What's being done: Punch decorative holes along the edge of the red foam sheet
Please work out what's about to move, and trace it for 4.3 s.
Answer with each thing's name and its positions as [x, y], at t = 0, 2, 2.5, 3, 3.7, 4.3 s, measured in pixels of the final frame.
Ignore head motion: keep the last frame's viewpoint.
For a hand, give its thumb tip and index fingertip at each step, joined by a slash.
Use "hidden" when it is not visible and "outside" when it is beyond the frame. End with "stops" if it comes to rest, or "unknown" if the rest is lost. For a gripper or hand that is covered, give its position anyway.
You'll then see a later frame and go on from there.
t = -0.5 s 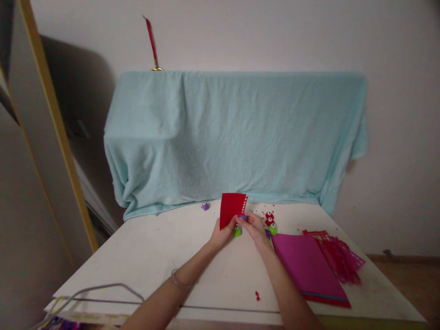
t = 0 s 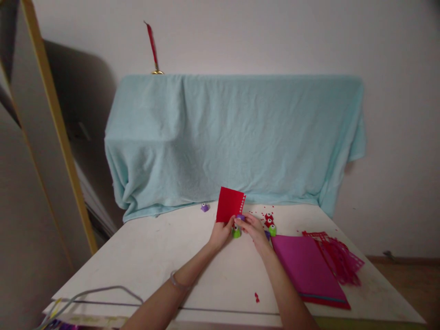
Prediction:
left hand: [234, 216]/[235, 216] [233, 216]/[235, 220] [234, 216]/[236, 220] [235, 217]/[236, 223] [234, 215]/[236, 216] [232, 215]/[232, 231]

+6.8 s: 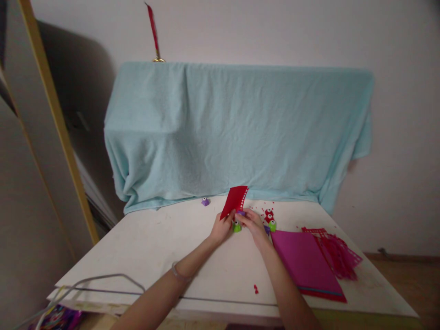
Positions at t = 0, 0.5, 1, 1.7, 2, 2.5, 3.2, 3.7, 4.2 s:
red foam sheet with punched edge: [234, 201] [233, 198] [228, 197] [219, 195] [218, 195] [219, 195] [224, 197] [231, 190] [230, 195]
purple craft punch: [241, 214] [243, 213] [248, 209] [247, 209] [245, 210] [244, 210] [244, 210] [249, 208] [254, 206]
right hand: [237, 215]/[238, 213] [238, 214]/[238, 213] [251, 205]/[250, 206] [251, 204]/[248, 206] [249, 205]/[245, 207] [248, 206]/[244, 207] [248, 207]/[247, 208] [253, 203]/[252, 205] [258, 203]/[256, 204]

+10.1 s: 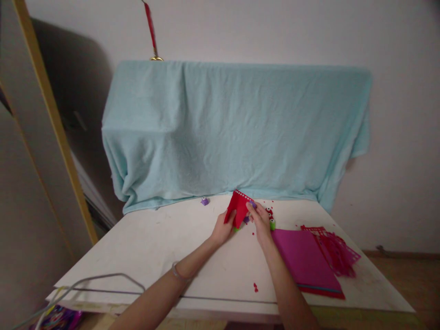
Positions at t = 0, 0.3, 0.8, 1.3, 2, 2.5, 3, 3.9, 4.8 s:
purple craft punch: [253, 204] [254, 204] [257, 206] [257, 207] [253, 209] [251, 212] [250, 215] [247, 219] [246, 218]
right hand: [249, 204]/[248, 204] [255, 203]/[252, 203] [264, 200]/[254, 206] [264, 202]/[251, 207] [258, 202]/[252, 212] unknown

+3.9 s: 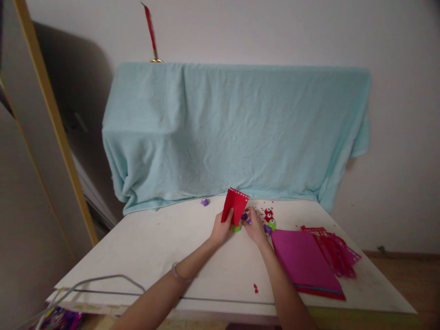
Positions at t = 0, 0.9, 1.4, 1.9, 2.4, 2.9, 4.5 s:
right hand: [246, 221]/[245, 212] [244, 219]/[242, 212] [244, 220]/[239, 213] [242, 222]/[236, 214] [241, 222]/[236, 216] [240, 222]/[235, 215] [249, 209]/[260, 200]

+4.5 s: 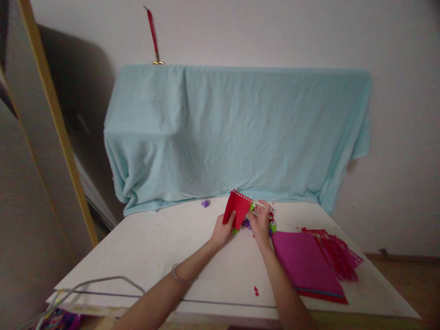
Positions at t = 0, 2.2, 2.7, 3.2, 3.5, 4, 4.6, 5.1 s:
right hand: [250, 210]/[260, 201] [253, 207]/[253, 201] [246, 209]/[249, 203] stops

